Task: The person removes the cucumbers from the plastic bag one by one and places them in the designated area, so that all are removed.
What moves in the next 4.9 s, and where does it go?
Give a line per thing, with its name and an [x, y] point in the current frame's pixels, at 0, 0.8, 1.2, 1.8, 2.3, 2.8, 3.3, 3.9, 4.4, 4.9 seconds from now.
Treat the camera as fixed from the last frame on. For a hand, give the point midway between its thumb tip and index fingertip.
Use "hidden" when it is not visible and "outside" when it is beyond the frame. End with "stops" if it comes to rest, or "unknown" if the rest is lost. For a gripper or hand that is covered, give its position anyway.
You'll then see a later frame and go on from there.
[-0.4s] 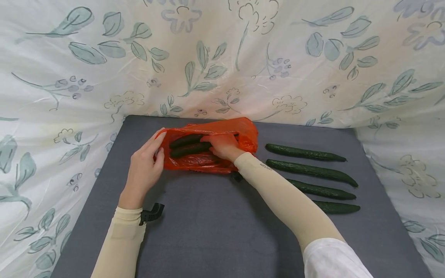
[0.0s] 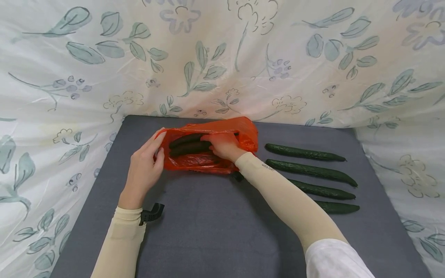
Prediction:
green cucumber: [204, 146] [203, 143] [204, 142] [204, 142] [204, 142] [204, 142] [201, 143] [197, 146] [192, 152] [187, 161]
right hand: [206, 144] [207, 140] [208, 141] [207, 143] [209, 141] [211, 141] [208, 142] [204, 145] [200, 152] [196, 161]

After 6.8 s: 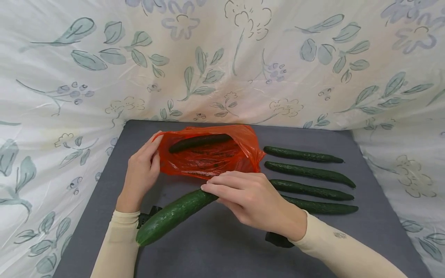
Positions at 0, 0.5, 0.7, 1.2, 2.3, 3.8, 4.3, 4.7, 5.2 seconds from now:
green cucumber: [202, 198] [225, 197] [235, 197] [254, 191] [287, 197] [311, 215] [315, 217] stops
right hand: [211, 196] [234, 197] [243, 197] [260, 196] [291, 204] [317, 221] [320, 223] stops

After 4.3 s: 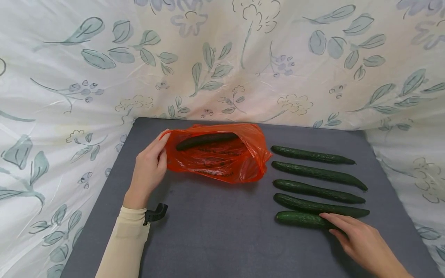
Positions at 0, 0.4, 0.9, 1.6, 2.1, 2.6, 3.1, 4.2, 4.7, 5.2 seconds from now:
green cucumber: [321, 222] [322, 219] [322, 219] [321, 223] [287, 220] stops
right hand: [329, 226] [329, 224] [328, 226] [329, 227] [328, 224] [320, 214] [299, 200] [266, 183] [248, 178] [233, 175]

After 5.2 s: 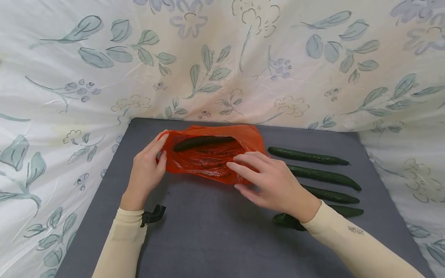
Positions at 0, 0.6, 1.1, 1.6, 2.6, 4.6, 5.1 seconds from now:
green cucumber: [209, 140] [209, 140] [209, 140] [209, 140] [203, 140] [201, 132] [201, 132]
red plastic bag: [216, 154] [214, 152] [214, 154] [213, 153] [213, 150] [215, 145] [216, 144]
right hand: [233, 176] [211, 163] [205, 154] [203, 148] [203, 140] [222, 135] unknown

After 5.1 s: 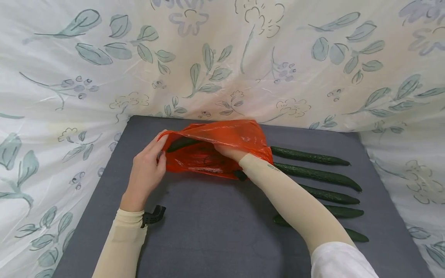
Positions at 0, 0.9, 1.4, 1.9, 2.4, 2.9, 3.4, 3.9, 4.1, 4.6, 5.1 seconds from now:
green cucumber: [204, 140] [203, 141] [206, 143] [204, 144] [198, 147] [194, 152] [190, 159] [187, 171] [187, 175] [196, 165] [226, 138]

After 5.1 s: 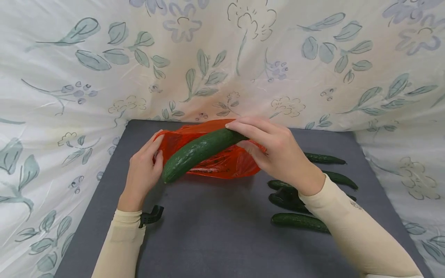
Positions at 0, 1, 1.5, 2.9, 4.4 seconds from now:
green cucumber: [224, 138] [280, 122] [295, 123] [304, 129] hidden
right hand: [235, 138] [287, 125] [301, 124] [309, 129] unknown

